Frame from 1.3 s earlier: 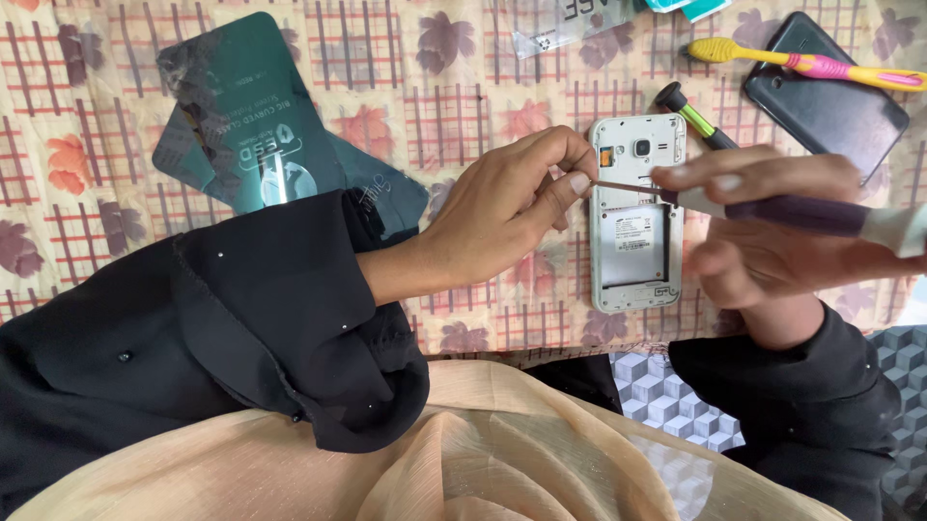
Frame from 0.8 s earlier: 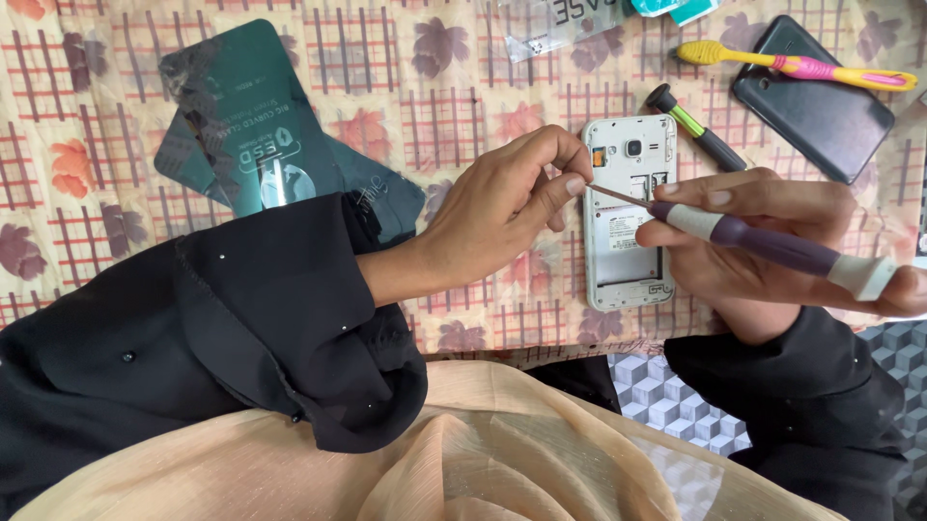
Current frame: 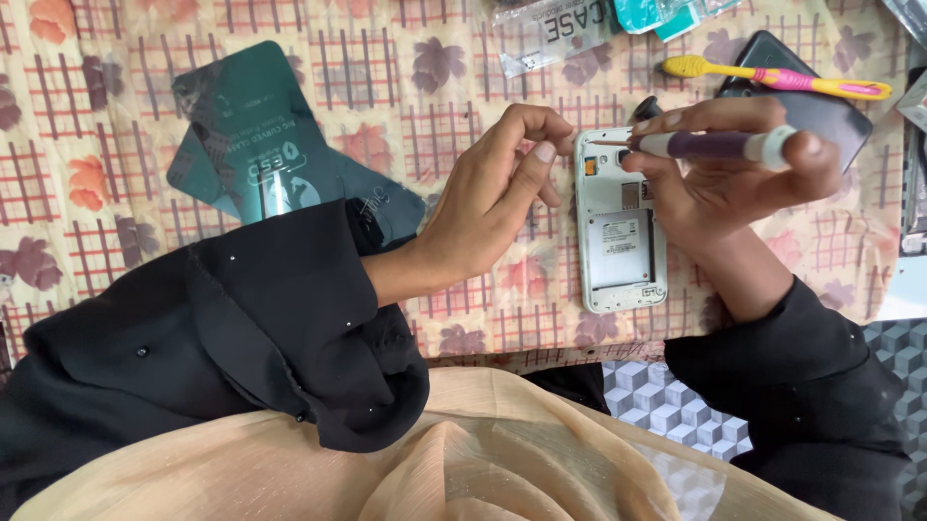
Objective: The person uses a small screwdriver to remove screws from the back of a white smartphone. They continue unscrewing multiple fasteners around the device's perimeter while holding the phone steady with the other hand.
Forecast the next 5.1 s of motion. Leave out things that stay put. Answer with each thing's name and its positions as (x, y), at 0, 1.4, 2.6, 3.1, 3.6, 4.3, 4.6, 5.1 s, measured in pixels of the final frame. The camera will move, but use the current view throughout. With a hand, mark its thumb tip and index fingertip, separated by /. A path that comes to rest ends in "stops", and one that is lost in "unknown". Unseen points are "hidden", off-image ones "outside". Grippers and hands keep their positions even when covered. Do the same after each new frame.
purple and white screwdriver: (698, 145) (670, 102) (660, 136) (679, 117) (651, 134) (649, 101) (656, 86) (626, 100)
left hand: (549, 148)/(563, 138) (550, 157)/(562, 142) (579, 315)/(592, 264) (581, 334)/(592, 267) (579, 321)/(587, 267) (578, 313)/(585, 266) (576, 315)/(583, 265) (580, 324)/(581, 275)
right hand: (629, 143)/(793, 146) (621, 134)/(735, 78) (620, 154)/(714, 110) (610, 146)/(732, 74) (619, 148)/(722, 124) (612, 121)/(697, 65) (611, 129)/(707, 77) (576, 134)/(670, 63)

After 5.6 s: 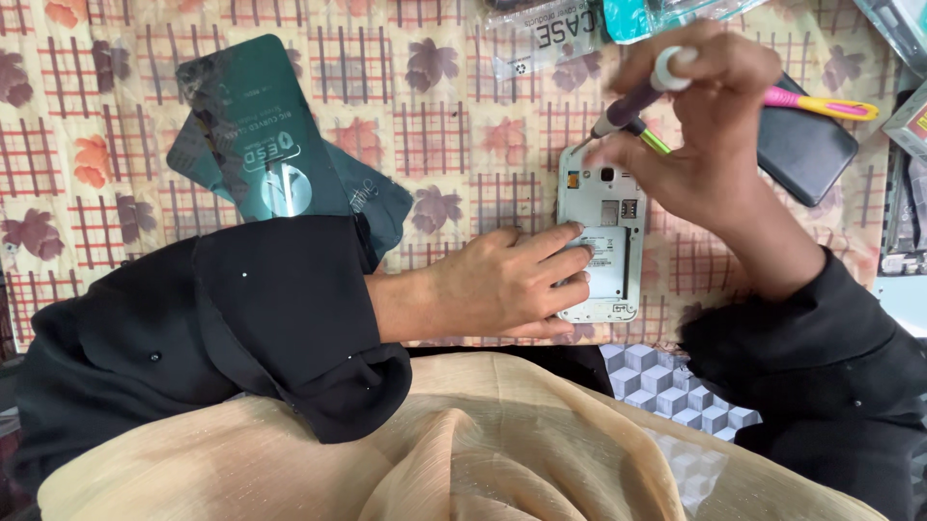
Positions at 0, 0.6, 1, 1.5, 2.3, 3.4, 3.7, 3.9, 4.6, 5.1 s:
purple and white screwdriver: (630, 106) (634, 104) (641, 91) (629, 100) (625, 120) (644, 120) (628, 125) (623, 124) (611, 128) (608, 127)
left hand: (566, 329)/(566, 281) (566, 325)/(569, 277) (564, 332)/(566, 277) (566, 330)/(568, 275) (565, 329)/(567, 274) (557, 158)/(558, 144) (541, 133)/(555, 120) (542, 128)/(544, 109) (538, 149)/(556, 105) (545, 152)/(545, 142)
right hand: (585, 149)/(682, 61) (608, 125)/(674, 68) (625, 119)/(689, 59) (585, 153)/(683, 58) (611, 140)/(664, 86) (635, 130)/(691, 78) (618, 141)/(653, 92) (609, 144)/(649, 91) (598, 148)/(637, 96) (595, 148)/(634, 96)

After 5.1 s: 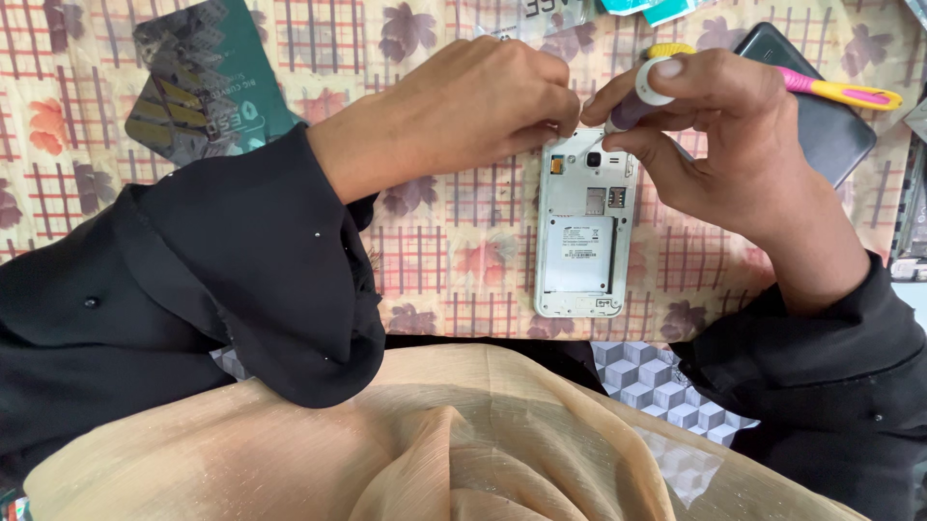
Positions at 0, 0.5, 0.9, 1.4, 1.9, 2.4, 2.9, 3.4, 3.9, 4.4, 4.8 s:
purple and white screwdriver: (630, 110) (635, 103) (635, 113) (637, 110) (660, 125) (651, 126) (651, 123) (671, 102) (670, 106) (660, 250) (649, 236)
left hand: (556, 135)/(557, 124) (544, 121)/(568, 92) (531, 139)/(538, 124) (551, 279)/(544, 262) (525, 278)/(543, 266) (530, 282)/(523, 277) (536, 291)/(531, 276) (526, 284)/(542, 264) (526, 283)/(543, 266) (535, 263)/(555, 233) (538, 263)/(556, 236)
right hand: (612, 133)/(664, 76) (615, 125)/(659, 64) (614, 131)/(667, 62) (615, 117)/(684, 76) (630, 130)/(713, 109) (630, 138)/(691, 116) (635, 134)/(691, 113) (638, 143)/(703, 122) (655, 135)/(743, 93) (658, 275)/(707, 223) (628, 258)/(695, 210)

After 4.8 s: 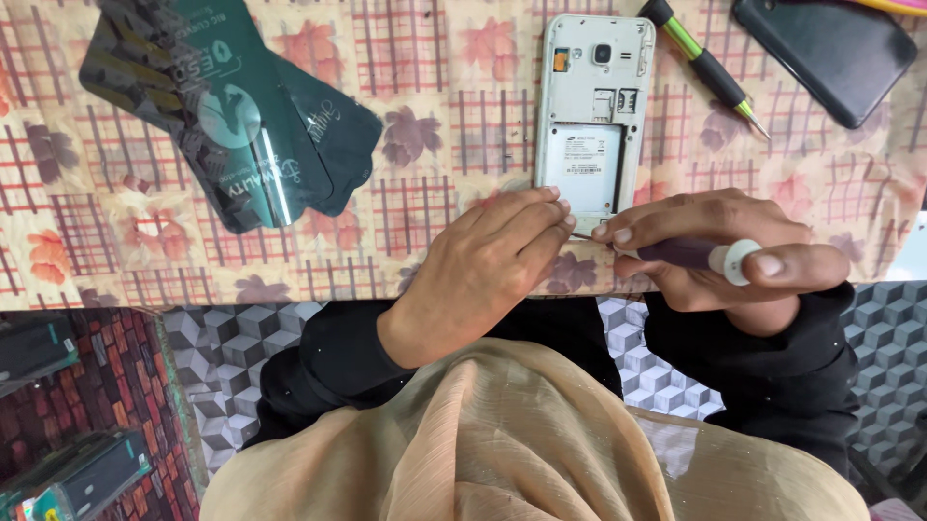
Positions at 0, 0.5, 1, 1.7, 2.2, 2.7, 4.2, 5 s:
purple and white screwdriver: (672, 252) (633, 278) (649, 269) (658, 287) (653, 275) (633, 312) (667, 276) (726, 340)
left hand: (543, 255)/(564, 225) (546, 253)/(561, 225) (533, 217)/(552, 192) (516, 138)/(530, 123) (481, 140)/(473, 137) (505, 259)/(494, 254) (510, 258)/(506, 248) (545, 263)/(519, 231)
right hand: (644, 264)/(732, 240) (623, 301)/(638, 282) (612, 281)/(726, 290) (599, 294)/(767, 309) (614, 259)/(732, 265) (570, 300)/(696, 317) (601, 283)/(734, 305) (654, 315)/(715, 301)

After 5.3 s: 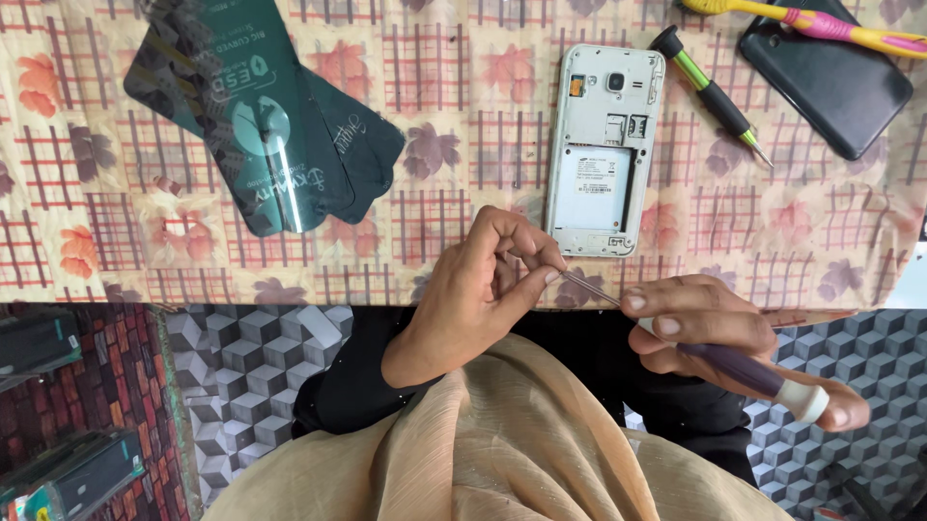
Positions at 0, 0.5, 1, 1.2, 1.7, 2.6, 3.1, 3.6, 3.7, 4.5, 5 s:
purple and white screwdriver: (705, 349) (703, 349) (702, 276) (691, 268) (666, 261) (627, 262) (632, 260) (656, 246) (643, 269) (616, 265) (626, 255)
left hand: (546, 270)/(525, 246) (551, 272)/(543, 234) (550, 269)/(540, 223) (551, 266)/(541, 219) (550, 265)/(541, 214) (527, 200)/(522, 170) (552, 231)/(535, 222) (550, 249)/(539, 234) (549, 249)/(538, 232) (542, 249)/(547, 233) (552, 253)/(549, 227)
right hand: (638, 340)/(680, 321) (626, 335)/(690, 315) (674, 303)/(763, 284) (647, 259)/(770, 289) (628, 275)/(733, 270) (570, 290)/(683, 283) (583, 279)/(687, 257) (591, 266)/(714, 246) (577, 262)/(676, 243) (573, 275)/(634, 261) (586, 270)/(655, 263)

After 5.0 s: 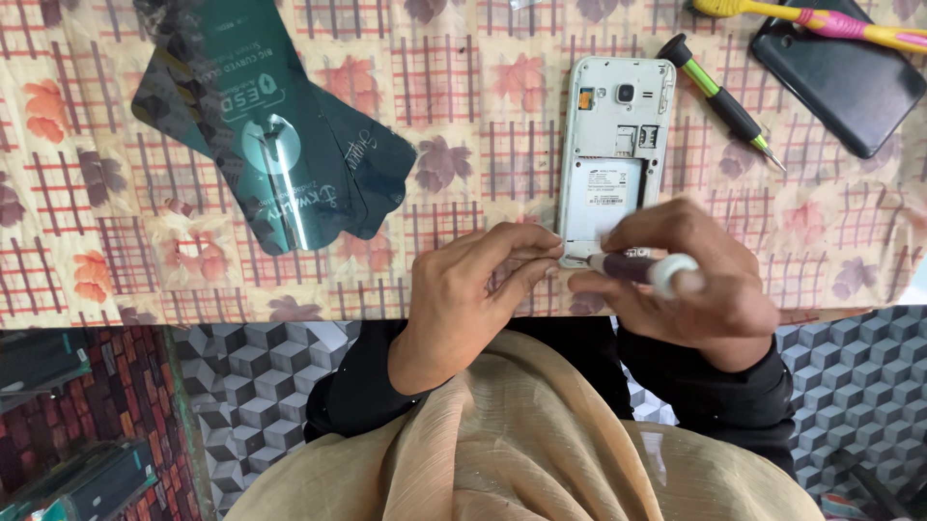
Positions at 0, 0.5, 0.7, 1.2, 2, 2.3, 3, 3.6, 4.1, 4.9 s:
purple and white screwdriver: (626, 268) (619, 286) (627, 295) (633, 276) (713, 323) (711, 324) (759, 276) (753, 276) (750, 277) (740, 277)
left hand: (551, 264)/(548, 238) (553, 264)/(545, 228) (552, 264)/(545, 225) (551, 267)/(542, 217) (550, 272)/(543, 219) (549, 273)/(542, 191) (543, 261)/(529, 183) (545, 262)/(528, 184) (544, 264)/(527, 188) (585, 279)/(609, 256)
right hand: (586, 282)/(654, 276) (562, 308)/(650, 287) (587, 278)/(626, 273) (593, 292)/(685, 277) (807, 368)/(678, 297) (875, 375)/(689, 314) (702, 264)/(879, 293) (688, 264)/(861, 291) (686, 270)/(857, 290) (675, 269)/(838, 289)

